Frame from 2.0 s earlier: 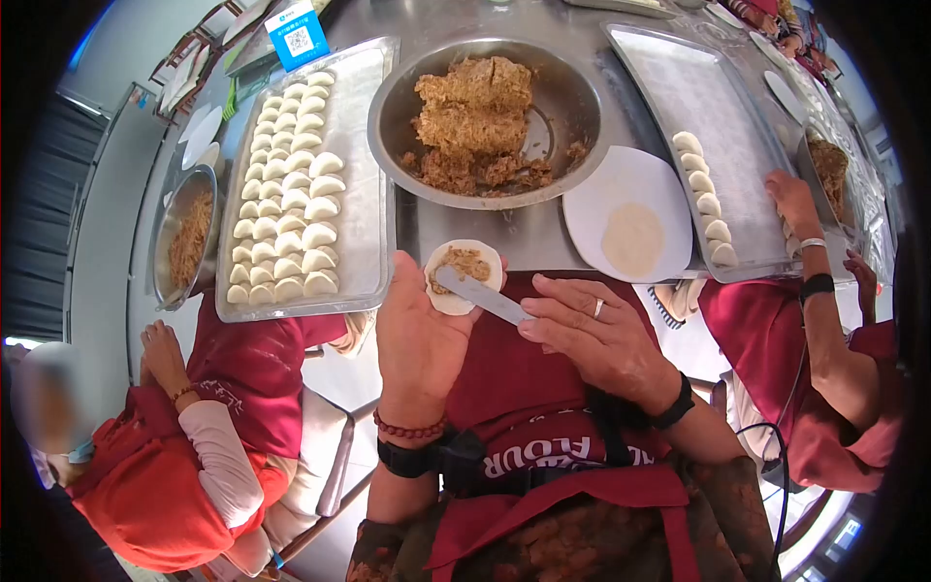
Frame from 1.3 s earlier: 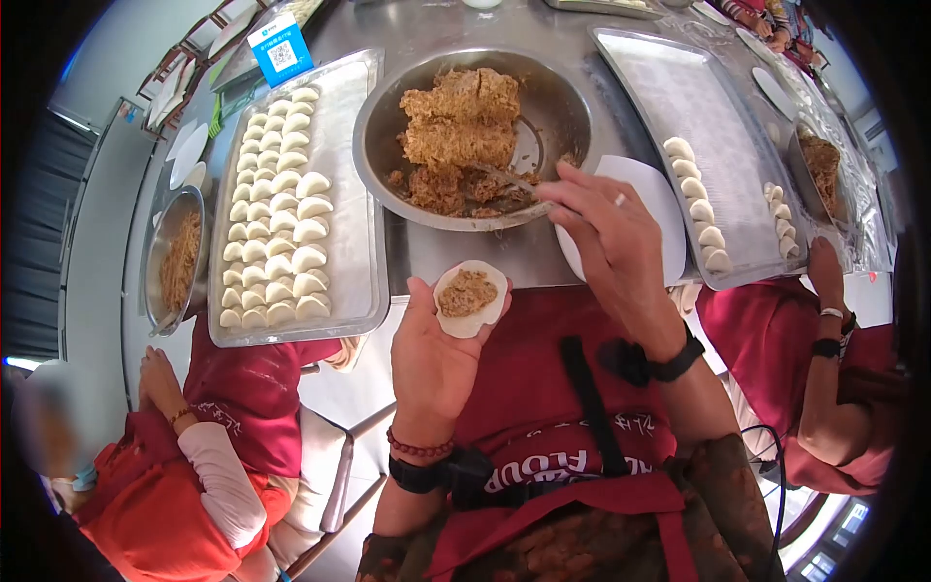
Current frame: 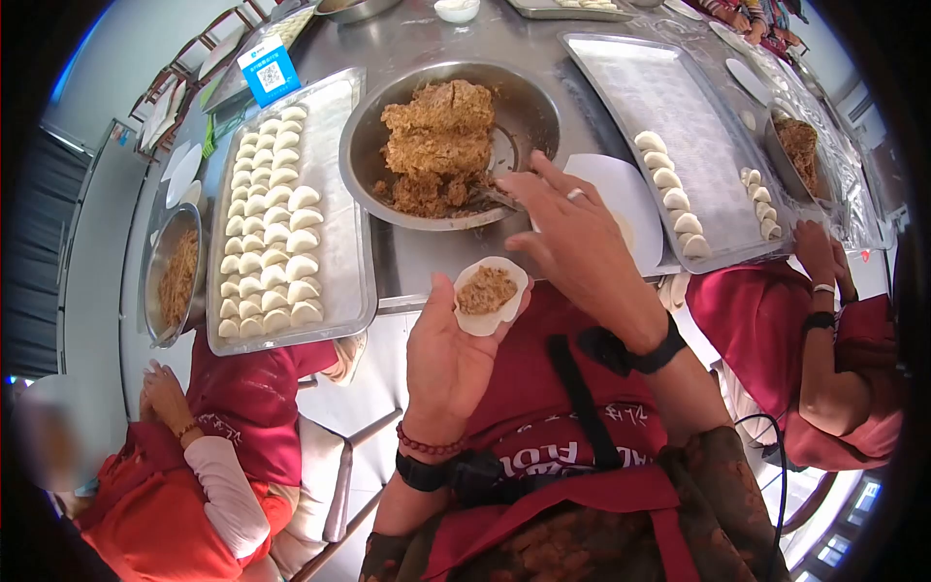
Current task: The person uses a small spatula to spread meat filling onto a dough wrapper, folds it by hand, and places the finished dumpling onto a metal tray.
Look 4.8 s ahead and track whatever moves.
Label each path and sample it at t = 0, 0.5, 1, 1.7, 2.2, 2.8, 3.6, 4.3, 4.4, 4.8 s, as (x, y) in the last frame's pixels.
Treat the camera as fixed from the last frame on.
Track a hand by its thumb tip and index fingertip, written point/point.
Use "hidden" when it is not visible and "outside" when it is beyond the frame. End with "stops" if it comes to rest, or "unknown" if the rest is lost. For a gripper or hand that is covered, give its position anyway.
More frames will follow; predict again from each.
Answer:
dumpling wrapper with meat filling: (489, 294) (508, 306) (530, 312) (519, 305) (524, 307) (533, 313) (540, 315) (537, 323) (534, 326) (534, 336)
left hand: (433, 276)/(484, 261) (446, 282)/(505, 270) (568, 329)/(548, 282) (532, 315)/(512, 264) (542, 315)/(523, 266) (544, 319)/(528, 276) (548, 319)/(544, 280) (486, 290)/(548, 291) (480, 289)/(543, 292) (495, 295)/(552, 309)
right hand: (517, 238)/(510, 190) (543, 332)/(539, 314) (551, 313)/(545, 297) (556, 304)/(527, 282) (560, 295)/(545, 286) (563, 297)/(551, 287) (558, 312)/(550, 300) (560, 312)/(555, 304) (557, 319)/(552, 307) (546, 334)/(537, 319)

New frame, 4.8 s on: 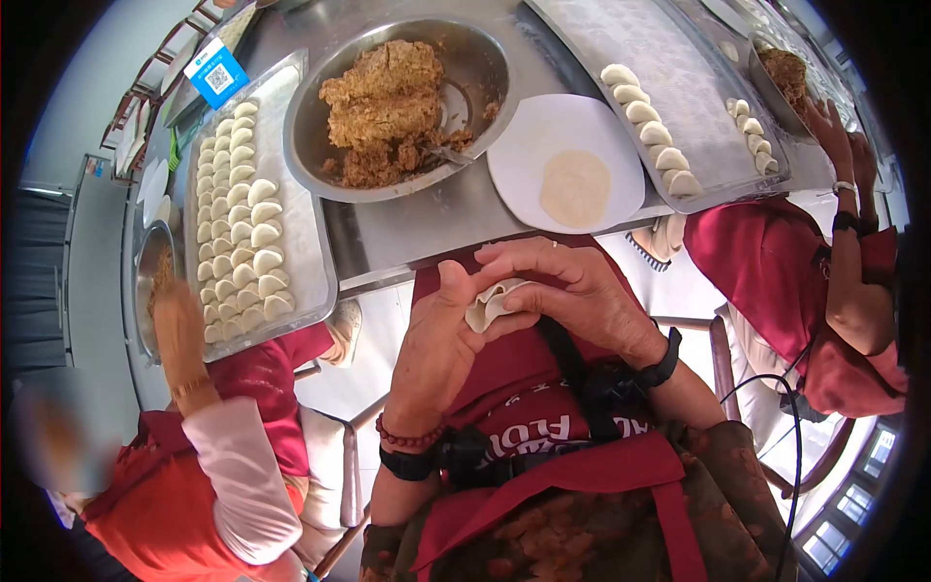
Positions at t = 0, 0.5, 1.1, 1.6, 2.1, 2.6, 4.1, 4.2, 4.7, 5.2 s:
dumpling wrapper with meat filling: (496, 301) (497, 301) (487, 289) (498, 291) (493, 290) (499, 285) (513, 287) stops
left hand: (442, 262)/(517, 268) (426, 252)/(515, 270) (451, 257)/(500, 245) (470, 261)/(511, 257) (437, 260)/(508, 249) (448, 260)/(504, 253) (462, 263)/(510, 258) (466, 266)/(509, 261) (474, 270)/(512, 268) (444, 262)/(512, 258)
right hand: (510, 297)/(497, 281) (509, 298)/(498, 284) (499, 297)/(493, 275) (502, 291)/(492, 260) (502, 288)/(492, 272) (505, 278)/(499, 271) (506, 278)/(502, 270) (505, 280)/(499, 273) (502, 289)/(494, 258) (508, 287)/(494, 281)

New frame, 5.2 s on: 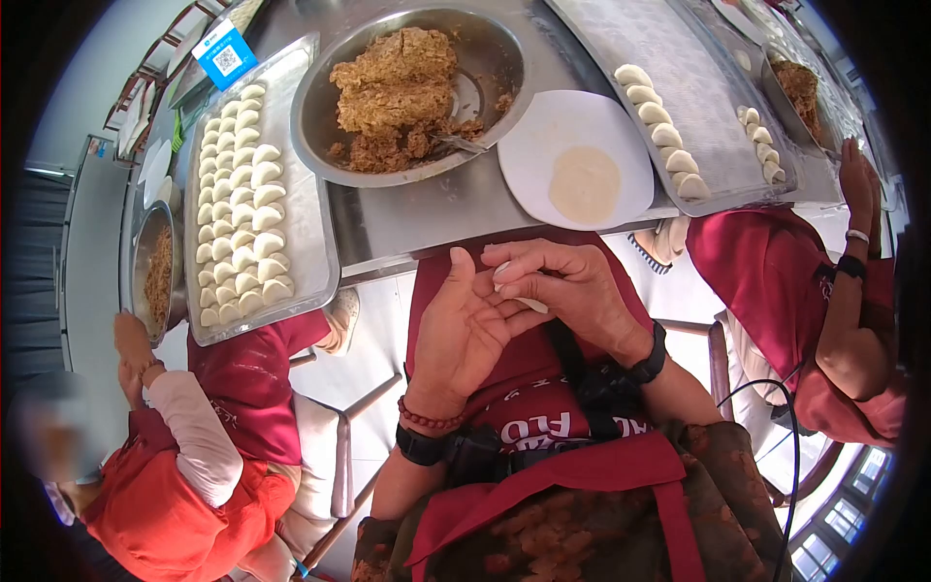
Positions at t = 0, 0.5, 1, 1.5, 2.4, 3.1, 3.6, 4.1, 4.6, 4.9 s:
dumpling wrapper with meat filling: (519, 287) (510, 281) (506, 276) (503, 276) (501, 284) (503, 283) (504, 284) (503, 283) stops
left hand: (451, 252)/(520, 252) (452, 252)/(520, 245) (449, 251)/(519, 242) (446, 249)/(517, 240) (476, 264)/(507, 251) (478, 268)/(504, 249) (475, 267)/(500, 245) (468, 266)/(494, 240) (468, 266)/(491, 238) (465, 257)/(504, 238)
right hand: (515, 281)/(501, 274) (511, 292)/(497, 280) (510, 298)/(495, 281) (510, 290)/(496, 274) (517, 282)/(504, 271) (512, 280)/(496, 261) (509, 292)/(493, 257) (509, 301)/(493, 249) (514, 292)/(499, 258) (517, 278)/(508, 269)

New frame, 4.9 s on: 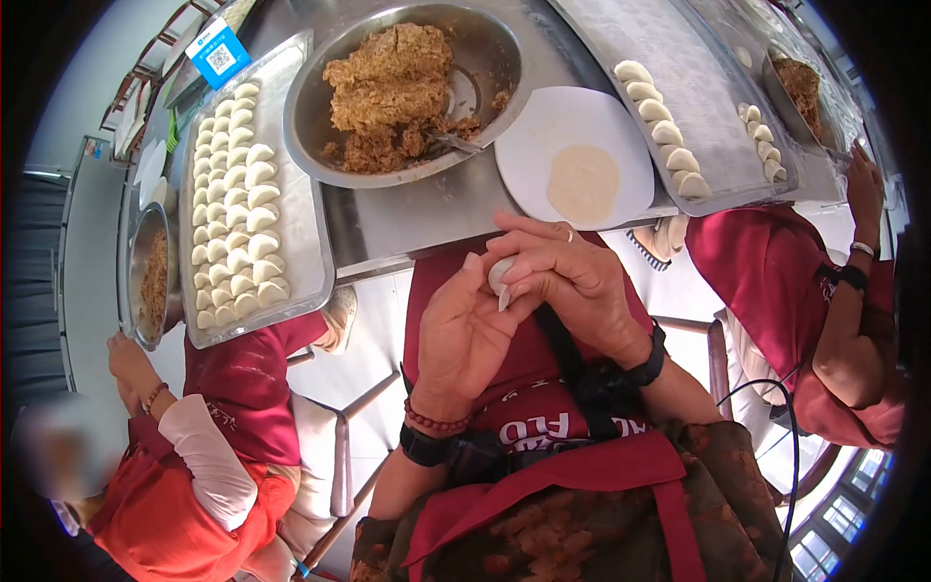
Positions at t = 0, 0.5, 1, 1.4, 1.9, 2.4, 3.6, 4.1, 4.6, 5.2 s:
dumpling wrapper with meat filling: (502, 279) (506, 292) (504, 293) (521, 250) (620, 158) (663, 46) (620, 56) stops
left hand: (462, 259)/(501, 240) (453, 256)/(511, 252) (439, 248)/(516, 251) (450, 208)/(531, 218) (479, 154)/(559, 181) (451, 185)/(475, 196) (458, 182)/(476, 192) (468, 181)/(485, 192) (467, 172)/(476, 181) (442, 171)/(471, 172)
right hand: (514, 281)/(505, 273) (514, 320)/(507, 311) (519, 302)/(506, 292) (531, 260)/(523, 247) (614, 136)/(592, 137) (652, 29)/(645, 35) (623, 33)/(614, 30) (529, 207)/(509, 201) (398, 519)/(381, 500) (388, 554)/(373, 532)

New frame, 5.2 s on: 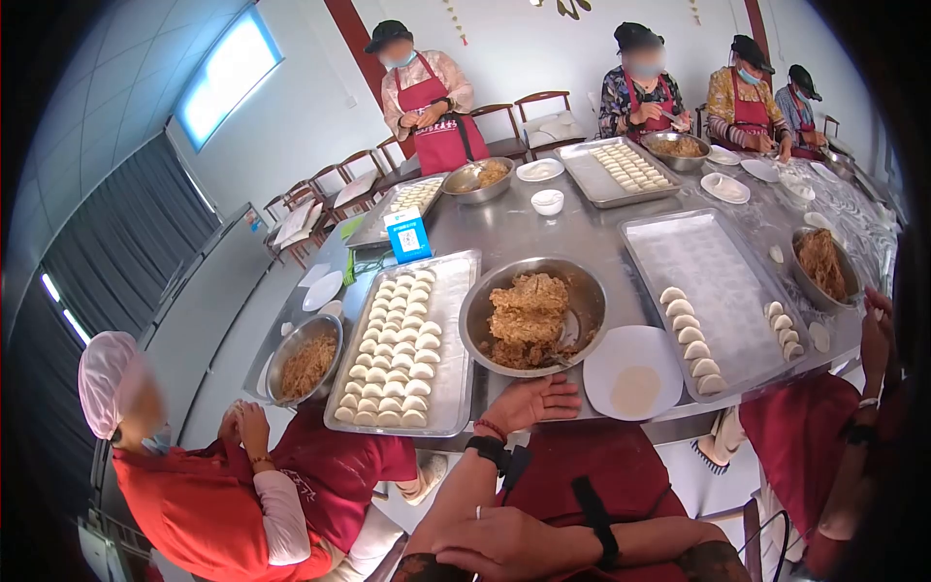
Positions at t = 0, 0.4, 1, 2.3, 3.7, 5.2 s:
right hand: (444, 560)/(443, 543) (439, 576)/(428, 563) (446, 565)/(429, 549) outside (463, 561)/(445, 546) (451, 578)/(476, 570)

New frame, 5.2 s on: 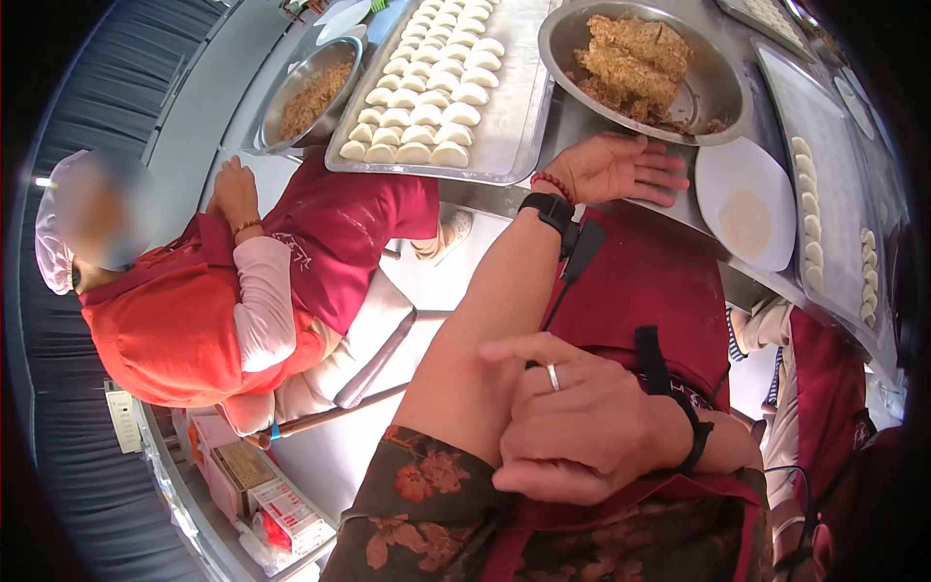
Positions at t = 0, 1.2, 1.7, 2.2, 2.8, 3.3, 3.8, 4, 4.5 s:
plain round dough wrapper: (745, 224) (745, 224) (745, 224) (745, 224) (745, 222) (753, 219) (728, 228) (701, 224) (641, 219)
left hand: (644, 135)/(669, 151) (647, 144)/(665, 158) (697, 231)/(705, 248) (712, 245)/(716, 261) (715, 245)/(720, 261) (726, 226)/(733, 239) (727, 212)/(738, 212) (704, 210)/(708, 203) (645, 192)/(653, 189)
right hand: (493, 477)/(534, 461) (690, 276)/(698, 278) (718, 254)/(765, 199) (761, 201)/(766, 198) (765, 201)/(768, 198) (775, 205)/(769, 195) (764, 210)/(752, 202) (735, 210)/(732, 199) (701, 153)/(705, 125)

